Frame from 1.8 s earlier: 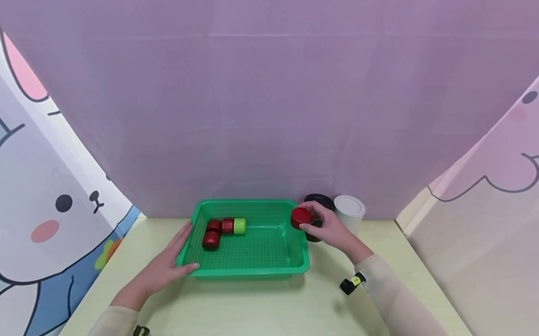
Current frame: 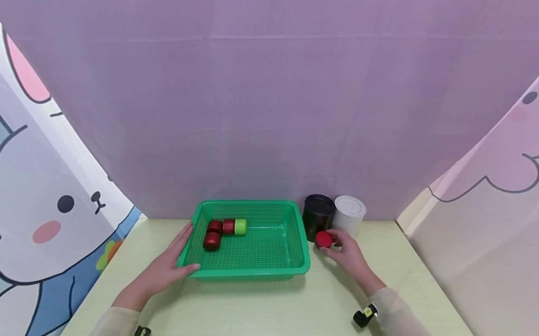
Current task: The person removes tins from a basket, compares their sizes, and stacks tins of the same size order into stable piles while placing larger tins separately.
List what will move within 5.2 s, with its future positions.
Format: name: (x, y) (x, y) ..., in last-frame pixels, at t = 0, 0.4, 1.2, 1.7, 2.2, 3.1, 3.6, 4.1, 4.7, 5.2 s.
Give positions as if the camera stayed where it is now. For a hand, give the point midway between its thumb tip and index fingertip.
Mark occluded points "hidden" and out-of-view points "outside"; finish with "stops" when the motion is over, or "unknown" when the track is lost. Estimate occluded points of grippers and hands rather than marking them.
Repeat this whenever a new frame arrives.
right hand: (323, 241) (322, 244) (321, 245) (324, 241) (312, 226) (265, 216) (250, 213) (237, 217) (232, 227) (233, 229)

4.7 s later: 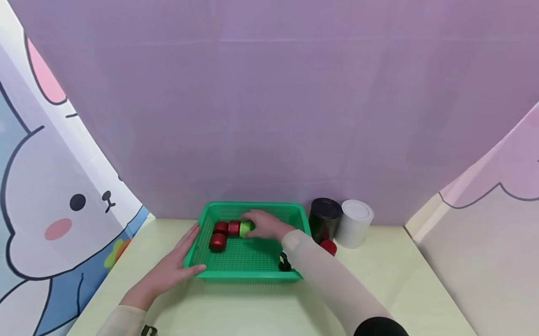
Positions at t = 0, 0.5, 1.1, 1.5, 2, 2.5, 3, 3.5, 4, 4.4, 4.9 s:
small lime green tin: (245, 229) (246, 229) (246, 231) (246, 231) (248, 220) (255, 214) (261, 216) (270, 219) (285, 221) (296, 224) (313, 227)
right hand: (238, 229) (238, 230) (240, 233) (240, 231) (243, 219) (252, 215) (259, 217) (269, 219) (284, 223) (297, 225) (314, 229)

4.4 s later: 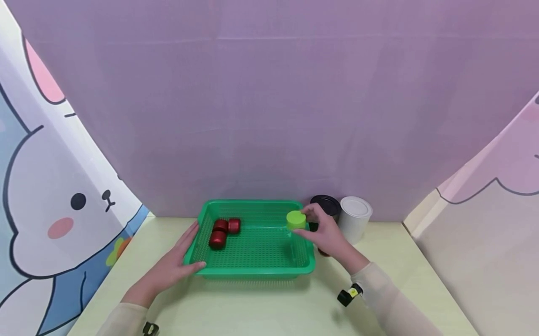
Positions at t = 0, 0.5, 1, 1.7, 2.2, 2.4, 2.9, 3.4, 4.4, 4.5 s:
small lime green tin: (296, 221) (312, 223) (323, 228) (329, 234) stops
right hand: (296, 223) (313, 226) (324, 231) (330, 236) (331, 239) (330, 240) (330, 241) (329, 242) (328, 236) (326, 234)

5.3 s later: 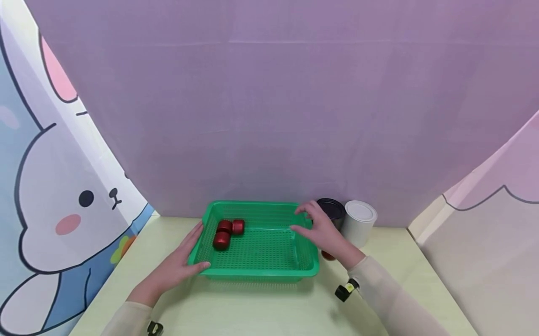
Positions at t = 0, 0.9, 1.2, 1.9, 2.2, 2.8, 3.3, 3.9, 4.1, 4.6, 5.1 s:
small red tin: (238, 227) (238, 227) (238, 227) (238, 227) (238, 227) (238, 227) (241, 229) (243, 230) (242, 228) (241, 221) (248, 209)
right hand: (291, 222) (252, 218) (246, 217) (234, 221) (232, 226) (231, 230) (234, 233) (235, 233) (234, 232) (234, 223) (241, 210)

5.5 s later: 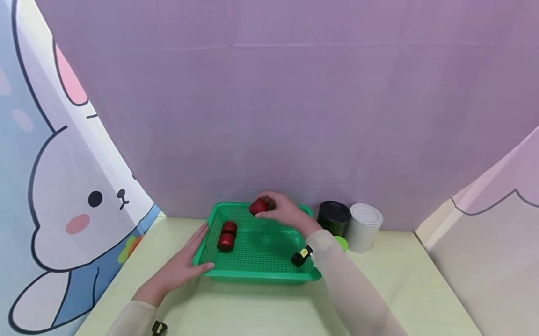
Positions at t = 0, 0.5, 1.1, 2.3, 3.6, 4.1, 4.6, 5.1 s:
small red tin: (259, 207) (268, 210) (285, 214) (326, 229) (343, 239) stops
right hand: (253, 208) (264, 210) (281, 215) (324, 229) (341, 240) stops

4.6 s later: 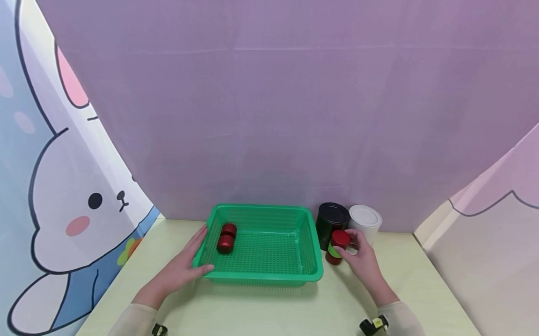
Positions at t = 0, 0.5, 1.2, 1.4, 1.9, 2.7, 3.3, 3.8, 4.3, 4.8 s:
right hand: (339, 241) (339, 240) (338, 232) (327, 228) (288, 226) (249, 223) (236, 224) (230, 228) (229, 233) (228, 236)

